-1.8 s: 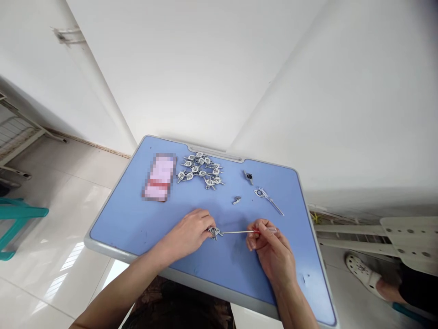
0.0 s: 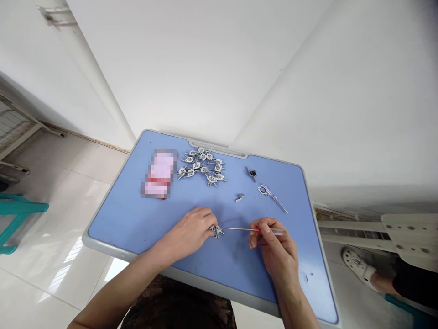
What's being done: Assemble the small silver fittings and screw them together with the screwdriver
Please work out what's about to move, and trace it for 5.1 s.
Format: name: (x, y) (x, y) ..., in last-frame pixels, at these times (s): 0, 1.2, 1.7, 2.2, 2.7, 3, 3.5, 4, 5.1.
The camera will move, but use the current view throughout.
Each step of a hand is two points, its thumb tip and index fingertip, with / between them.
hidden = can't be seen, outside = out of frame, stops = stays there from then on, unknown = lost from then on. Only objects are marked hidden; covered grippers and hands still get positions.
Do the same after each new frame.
screwdriver with clear and red handle: (253, 229) (251, 235) (243, 220) (241, 223) (246, 230) (246, 228) (248, 233) (245, 233) (247, 228)
right hand: (262, 223)/(258, 227) (243, 233)/(248, 232) (236, 218)/(229, 200) (239, 222)/(233, 207) (234, 228)/(231, 221) (246, 230)/(235, 214) (241, 231)/(229, 217) (245, 234)/(230, 222) (244, 224)/(241, 217)

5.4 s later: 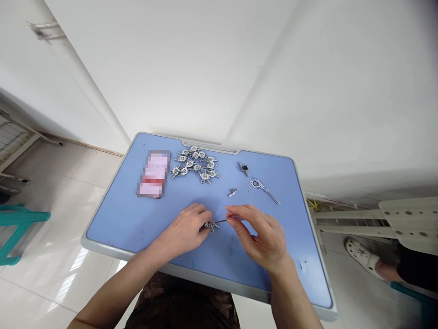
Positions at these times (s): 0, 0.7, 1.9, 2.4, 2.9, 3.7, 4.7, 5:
screwdriver with clear and red handle: (235, 218) (246, 212) hidden hidden (298, 201) (298, 190) (294, 190) (287, 193)
left hand: (208, 225)/(208, 229) (207, 225)/(208, 228) (213, 220)/(205, 223) (202, 205)/(198, 212) stops
right hand: (232, 216)/(224, 208) (244, 206)/(250, 198) (262, 188)/(255, 188) (265, 185)/(261, 191) (333, 179)/(300, 184) (314, 179)/(304, 186) (316, 176)/(303, 185) (313, 178)/(300, 187)

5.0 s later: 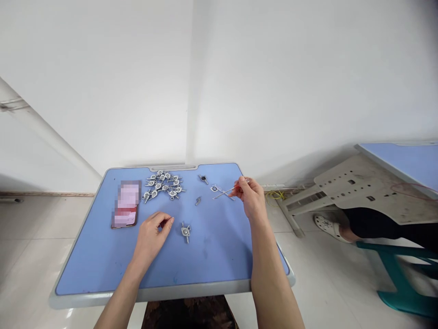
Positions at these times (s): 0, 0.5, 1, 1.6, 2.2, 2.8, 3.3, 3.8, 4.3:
screwdriver with clear and red handle: (230, 190) (204, 206) (204, 205) (202, 207) (199, 209) (199, 210) (200, 209) (201, 209) (204, 210)
small silver pronged fitting: (185, 231) (185, 231) (186, 231) (186, 231) (185, 232) (186, 233) (187, 233) (187, 234) (186, 241)
left hand: (171, 219)/(171, 225) (173, 237)/(190, 219) (185, 237)/(190, 216) (187, 238)/(190, 224) (187, 236)/(191, 221) (188, 236)/(193, 225) (190, 236)/(190, 232) (189, 238)/(190, 234) (188, 242)/(189, 241)
right hand: (239, 174)/(237, 183) (207, 189)/(209, 197) (206, 189)/(207, 197) (201, 192)/(205, 201) (197, 196)/(201, 204) (196, 195)/(201, 203) (198, 194)/(202, 203) (201, 193)/(205, 202) (203, 194)/(207, 204)

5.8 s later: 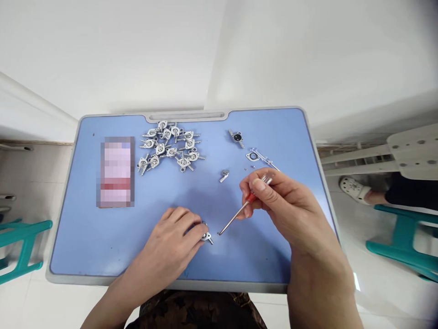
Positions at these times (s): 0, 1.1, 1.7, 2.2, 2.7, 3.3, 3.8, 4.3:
screwdriver with clear and red handle: (246, 203) (233, 205) (228, 205) (228, 204) (227, 204) (226, 203) stops
right hand: (252, 179)/(251, 195) (233, 184)/(237, 197) (227, 182)/(231, 194) (227, 182)/(231, 193) (226, 183)/(230, 195) (224, 181)/(230, 193) (222, 183)/(230, 195) (218, 182)/(229, 195)

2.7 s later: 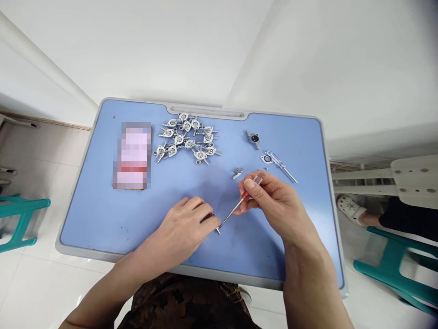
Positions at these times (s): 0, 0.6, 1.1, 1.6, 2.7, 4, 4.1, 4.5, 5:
small silver pronged fitting: (213, 222) (213, 222) (213, 222) (213, 223) (212, 221) (207, 218) stops

